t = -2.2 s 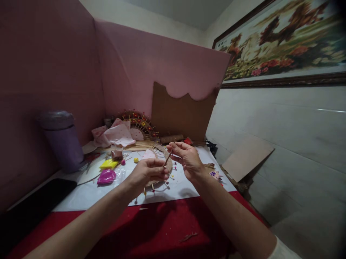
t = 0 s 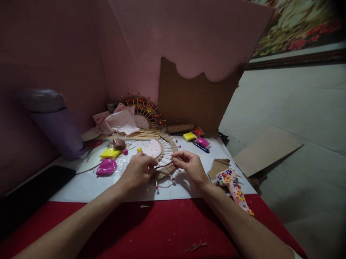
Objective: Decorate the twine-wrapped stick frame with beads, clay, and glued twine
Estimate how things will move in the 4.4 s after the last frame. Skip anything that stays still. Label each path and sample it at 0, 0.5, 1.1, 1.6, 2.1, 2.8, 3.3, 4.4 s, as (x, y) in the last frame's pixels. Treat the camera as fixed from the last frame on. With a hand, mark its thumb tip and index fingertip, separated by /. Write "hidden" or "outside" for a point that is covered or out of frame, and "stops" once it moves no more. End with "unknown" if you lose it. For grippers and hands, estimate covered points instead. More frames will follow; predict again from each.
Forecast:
brown clay strand: (164, 165) (166, 167) (167, 167) (170, 164) (163, 173) (160, 177) (161, 178) (157, 181)
left hand: (152, 169)/(157, 168) (153, 171)/(158, 169) (159, 169)/(162, 166) (166, 169)/(160, 168) (166, 162)/(172, 173) (169, 167)/(168, 177) (169, 167)/(168, 184) (168, 165)/(171, 181)
right hand: (171, 158)/(172, 157) (172, 157)/(173, 157) (173, 157)/(173, 155) (178, 154)/(177, 151) (173, 163)/(174, 163) (168, 169)/(170, 169) (169, 169)/(170, 170) (170, 168)/(172, 167)

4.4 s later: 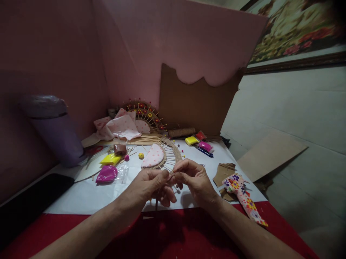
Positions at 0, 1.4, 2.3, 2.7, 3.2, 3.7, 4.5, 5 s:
left hand: (173, 171)/(177, 188) (174, 175)/(174, 190) (176, 178)/(173, 186) (174, 175)/(170, 185) (174, 176)/(172, 188) (170, 173)/(175, 190) (172, 171)/(174, 184) (170, 169)/(175, 182)
right hand: (175, 175)/(176, 173) (176, 175)/(173, 172) (175, 173)/(175, 173) (174, 177)/(172, 172) (173, 179)/(173, 172) (173, 179)/(169, 167) (176, 173)/(177, 172) (181, 169)/(176, 158)

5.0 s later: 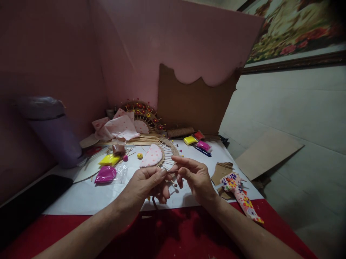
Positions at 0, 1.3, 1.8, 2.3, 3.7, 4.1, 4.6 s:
brown clay strand: (162, 183) (163, 178) (168, 176) (168, 177) (166, 180) (171, 182) (166, 181)
left hand: (168, 169)/(172, 181) (168, 169)/(172, 181) (171, 174)/(172, 185) (172, 174)/(170, 188) (167, 167)/(175, 186) (175, 184)/(174, 181) (171, 177)/(174, 175)
right hand: (179, 169)/(174, 158) (172, 176)/(162, 159) (182, 167)/(165, 168) (174, 177)/(167, 168) (174, 172)/(166, 173) (177, 168)/(170, 176) (172, 176)/(173, 179)

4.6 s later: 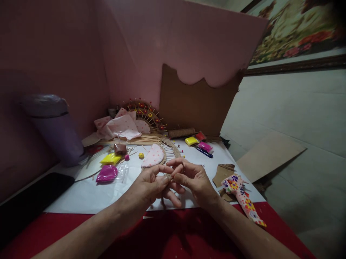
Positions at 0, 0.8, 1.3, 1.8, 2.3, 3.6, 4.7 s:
brown clay strand: (169, 181) (170, 182) (172, 181) (172, 179) (175, 180) stops
left hand: (174, 177)/(177, 176) (174, 179)/(176, 187) (174, 178)/(174, 185) (167, 169)/(175, 181) (176, 184)/(178, 183) (177, 183)/(178, 177) (180, 198)/(178, 179)
right hand: (175, 176)/(175, 180) (175, 180)/(176, 177) (175, 177)/(176, 176) (180, 167)/(180, 170) (186, 160)/(185, 164) (187, 158)/(187, 164) (188, 157)/(187, 164)

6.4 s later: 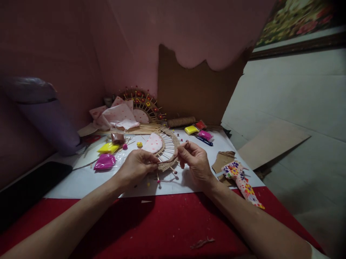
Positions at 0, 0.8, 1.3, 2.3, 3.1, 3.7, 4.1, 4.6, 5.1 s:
brown clay strand: (170, 160) (169, 161) (170, 161) (170, 160) (170, 161) (170, 160) (169, 161) (173, 160) (171, 195)
left hand: (161, 167)/(161, 165) (157, 166)/(159, 165) (157, 166)/(157, 168) (153, 164)/(158, 166) (155, 166)/(158, 169) (155, 163)/(159, 167) (154, 161)/(157, 164) (160, 165)/(159, 167) (148, 201)/(154, 213)
right hand: (179, 146)/(179, 152) (178, 147)/(179, 153) (177, 147)/(178, 152) (177, 147)/(178, 152) (176, 148)/(178, 153) (176, 147)/(178, 151) (177, 147)/(178, 150) (181, 143)/(181, 145) (179, 181)/(180, 180)

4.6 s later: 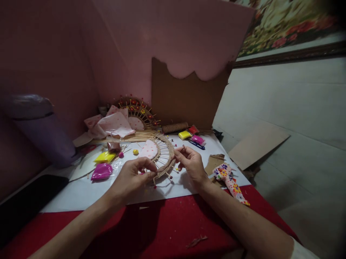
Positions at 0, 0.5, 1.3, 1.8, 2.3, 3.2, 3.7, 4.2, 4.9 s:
brown clay strand: (168, 166) (167, 200) (171, 193) (173, 191) (173, 191) (173, 191) (173, 191) hidden hidden
floral hot glue gun: (228, 178) (228, 178) (228, 178) (228, 178) (228, 178) (238, 168) (233, 171) (262, 171) (273, 169)
small cardboard scrap: (214, 164) (214, 164) (214, 164) (214, 164) (214, 164) (220, 151) (215, 164) (215, 163) (218, 161)
left hand: (156, 172)/(155, 174) (146, 207)/(152, 219) (142, 212)/(142, 222) (138, 188)/(143, 186) (149, 149)/(149, 149) (136, 156)/(139, 154) (191, 171)/(190, 175) (208, 170)/(208, 172) (210, 181)/(214, 179)
right hand: (175, 151)/(175, 153) (174, 186)/(175, 185) (194, 183)/(198, 191) outside/(180, 237) unknown

